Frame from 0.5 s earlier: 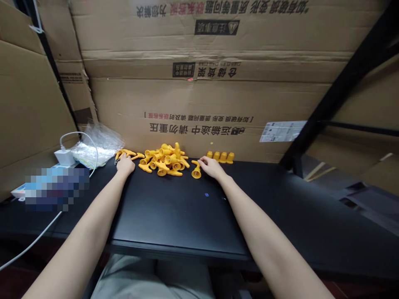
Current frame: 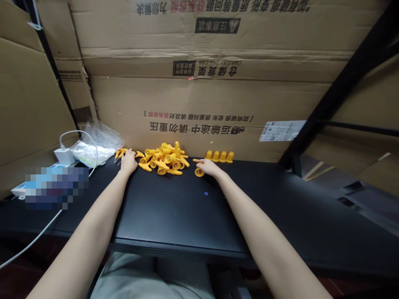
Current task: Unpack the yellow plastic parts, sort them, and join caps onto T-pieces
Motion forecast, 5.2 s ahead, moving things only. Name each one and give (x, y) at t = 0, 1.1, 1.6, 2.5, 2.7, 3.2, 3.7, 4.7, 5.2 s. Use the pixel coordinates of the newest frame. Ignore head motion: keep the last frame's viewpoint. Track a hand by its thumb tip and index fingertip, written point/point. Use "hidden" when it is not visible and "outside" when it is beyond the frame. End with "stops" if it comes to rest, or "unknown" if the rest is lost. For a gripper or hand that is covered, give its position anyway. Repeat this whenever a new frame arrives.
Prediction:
yellow T-handle corkscrew: (199, 161) (184, 141) (162, 157) (153, 156) (143, 154) (128, 151) (122, 146) (128, 152) (132, 152)
yellow bell-shaped cap: (199, 171) (196, 153) (177, 158) (190, 153) (214, 156) (216, 161) (210, 162) stops
left hand: (133, 161)/(137, 156) (152, 152)/(156, 138) (162, 161)/(163, 152) (155, 159)/(153, 153) (144, 156)/(145, 154) (138, 157)/(131, 145) (129, 155)/(128, 146) (131, 162)/(133, 155) (135, 155)/(138, 152)
right hand: (198, 166)/(194, 162) (194, 155)/(195, 153) (182, 160)/(177, 157) (189, 156)/(189, 152) (210, 155)/(213, 155) (213, 164)/(215, 161) (209, 166)/(207, 165) (210, 165)/(207, 165) (179, 164)/(175, 155)

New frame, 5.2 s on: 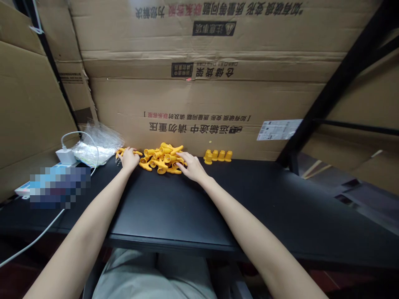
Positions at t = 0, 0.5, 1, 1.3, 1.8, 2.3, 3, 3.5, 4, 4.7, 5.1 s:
yellow T-handle corkscrew: hidden hidden hidden (183, 157) (164, 156) (161, 158) (158, 157) (148, 151) (135, 154) (127, 149) (127, 148)
yellow bell-shaped cap: hidden hidden (170, 159) (185, 150) (179, 156) (177, 160) (183, 156) (230, 156) (221, 159) (216, 160) (216, 160)
left hand: (136, 155)/(139, 151) (147, 152)/(149, 144) (158, 162)/(164, 154) (162, 160)/(164, 149) (160, 159)/(162, 150) (163, 162)/(164, 153) (161, 161)/(161, 153) (151, 155)/(150, 154) (141, 156)/(141, 151) (144, 152)/(130, 143) unknown
right hand: (179, 163)/(175, 155) (170, 165)/(167, 154) (173, 162)/(169, 154) (182, 153)/(186, 144) (173, 157)/(179, 154) (179, 162)/(175, 158) (185, 158)/(180, 154) (224, 155)/(227, 154) (221, 165)/(221, 163) (217, 166)/(215, 165) (217, 166)/(215, 165)

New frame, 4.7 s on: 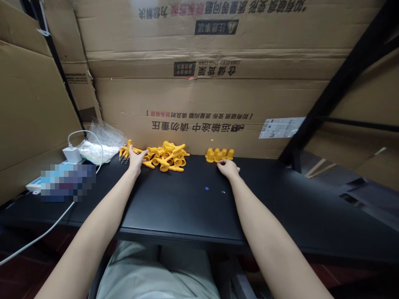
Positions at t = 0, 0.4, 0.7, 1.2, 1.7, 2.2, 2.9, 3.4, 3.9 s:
yellow T-handle corkscrew: (130, 147) (131, 146) (131, 146) (133, 150) (134, 150) (137, 151) stops
yellow T-handle corkscrew: hidden hidden hidden hidden hidden hidden (151, 152) (153, 154) (159, 153)
yellow bell-shaped cap: hidden hidden hidden hidden hidden hidden (162, 154) (165, 152) (174, 155)
right hand: (219, 164)/(216, 164) (219, 164)/(216, 163) (219, 164)/(217, 163) (211, 156)/(211, 157) (168, 165)/(166, 155) (165, 166)/(158, 161) (168, 160)/(159, 145) (171, 156)/(163, 148) (174, 157)/(172, 153)

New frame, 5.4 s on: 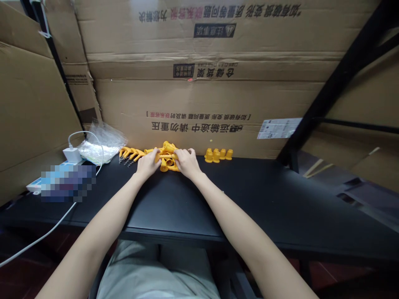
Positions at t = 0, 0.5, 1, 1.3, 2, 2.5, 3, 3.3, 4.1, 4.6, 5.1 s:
yellow T-handle corkscrew: (159, 155) (157, 155) (143, 150) (133, 148) (130, 143) (135, 147) stops
yellow bell-shaped cap: (175, 156) (183, 153) (218, 148) (231, 157) (223, 157) stops
yellow T-handle corkscrew: hidden hidden hidden hidden hidden hidden hidden (183, 153) (175, 147) (155, 152) (154, 152)
yellow bell-shaped cap: hidden hidden hidden hidden hidden hidden hidden hidden (165, 140) (153, 140) (169, 154)
left hand: (159, 159)/(159, 151) (157, 159)/(156, 154) (147, 155)/(148, 150) (142, 157)/(137, 147) (133, 153)/(135, 145) (136, 156)/(140, 151) (139, 151)/(138, 148) (139, 149)/(139, 146) (160, 148)/(163, 149) (161, 149)/(161, 152) (157, 154)/(159, 153)
right hand: (177, 158)/(173, 154) (183, 156)/(177, 151) (214, 147)/(217, 144) (229, 157)/(232, 156) (219, 165)/(218, 163) (219, 165)/(218, 164) (205, 154)/(204, 152) (182, 155)/(181, 146) (178, 151)/(171, 147) (167, 161)/(160, 151) (175, 155)/(172, 151)

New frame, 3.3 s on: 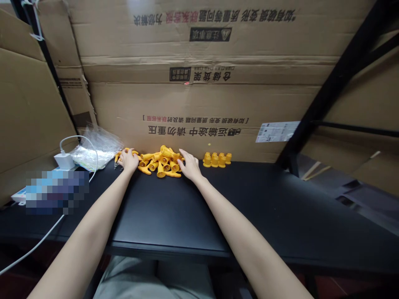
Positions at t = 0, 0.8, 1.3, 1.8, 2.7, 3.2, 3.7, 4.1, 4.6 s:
yellow T-handle corkscrew: (180, 157) (172, 151) (151, 157) (150, 157) (149, 156) (150, 157) (153, 158) stops
yellow bell-shaped cap: hidden (162, 144) (149, 144) (166, 159) (167, 158) (168, 159) stops
left hand: (135, 154)/(135, 150) (156, 153)/(159, 153) (158, 154)/(158, 157) (153, 159)/(155, 158) (148, 159)/(151, 150) (148, 160)/(152, 153) (154, 162)/(159, 154) (152, 160)/(155, 143) (153, 160)/(155, 144)
right hand: (179, 160)/(178, 150) (175, 155)/(168, 151) (164, 167)/(156, 157) (172, 160)/(169, 156) (168, 162)/(168, 154) (170, 162)/(169, 156) (170, 165)/(169, 162) stops

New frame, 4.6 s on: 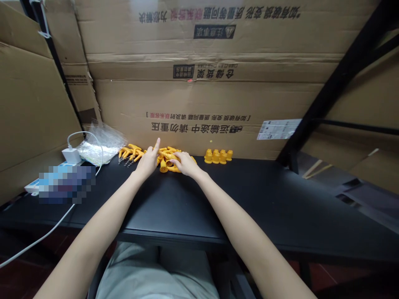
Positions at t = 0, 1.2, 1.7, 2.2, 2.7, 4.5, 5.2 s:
yellow T-handle corkscrew: (156, 154) (158, 155) (160, 158) (160, 158) (151, 155) (132, 145) (129, 148)
yellow bell-shaped cap: (172, 156) (173, 156) (176, 154) (177, 156) (185, 151) (230, 157) (230, 158)
left hand: (157, 156)/(158, 140) (158, 157)/(160, 142) (165, 162)/(162, 153) (160, 161)/(160, 154) (153, 158)/(154, 153) (133, 156)/(137, 148) (135, 153)/(132, 151)
right hand: (171, 160)/(170, 159) (173, 161)/(171, 159) (178, 155)/(173, 155) (180, 159)/(174, 156) (186, 154)/(181, 148) (226, 167)/(225, 162) (222, 156)/(219, 154)

